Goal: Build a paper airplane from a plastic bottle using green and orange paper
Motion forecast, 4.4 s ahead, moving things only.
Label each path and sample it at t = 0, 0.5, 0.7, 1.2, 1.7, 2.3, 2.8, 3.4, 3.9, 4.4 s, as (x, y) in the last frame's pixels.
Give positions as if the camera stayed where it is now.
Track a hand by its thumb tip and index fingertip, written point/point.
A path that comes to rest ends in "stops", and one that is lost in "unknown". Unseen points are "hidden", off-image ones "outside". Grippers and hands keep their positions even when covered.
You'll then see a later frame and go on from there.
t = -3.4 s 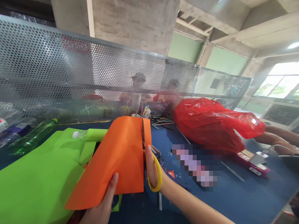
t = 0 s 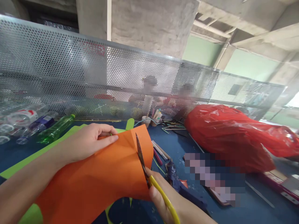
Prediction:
orange paper sheet: (100, 177) (100, 181) (100, 181) (100, 181) (100, 180) (100, 181) (99, 175) (106, 189) (108, 189) (109, 190)
scissors with yellow and red handles: (149, 177) (150, 175) (150, 175) (150, 175) (150, 174) (150, 173) (153, 174) (151, 173) (147, 171) (147, 172)
left hand: (121, 136)/(121, 141) (125, 140)/(123, 146) (124, 140)/(122, 146) (125, 141)/(124, 147) (125, 140)/(124, 146) (125, 141)/(124, 141) (133, 133)/(130, 138) (129, 141)/(125, 145) stops
right hand: (150, 191)/(127, 172) (149, 183)/(127, 172) (150, 183)/(128, 169) (150, 181)/(131, 177) (149, 178)/(138, 185) (149, 176)/(145, 187) (155, 184)/(135, 176) (148, 174)/(132, 181) (144, 168)/(143, 189) (144, 168)/(140, 190)

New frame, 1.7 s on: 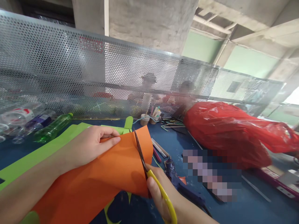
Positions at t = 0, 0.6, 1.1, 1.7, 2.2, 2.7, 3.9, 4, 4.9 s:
orange paper sheet: (97, 179) (97, 180) (96, 174) (103, 187) (106, 188) stops
left hand: (122, 138)/(121, 144) (123, 139)/(122, 139) (130, 131)/(127, 135) (127, 139)/(123, 143) stops
right hand: (147, 176)/(137, 182) (147, 174)/(143, 185) (153, 183)/(133, 174) (146, 172)/(130, 179) (142, 166)/(142, 187) (142, 166)/(139, 187) (145, 166)/(143, 186) stops

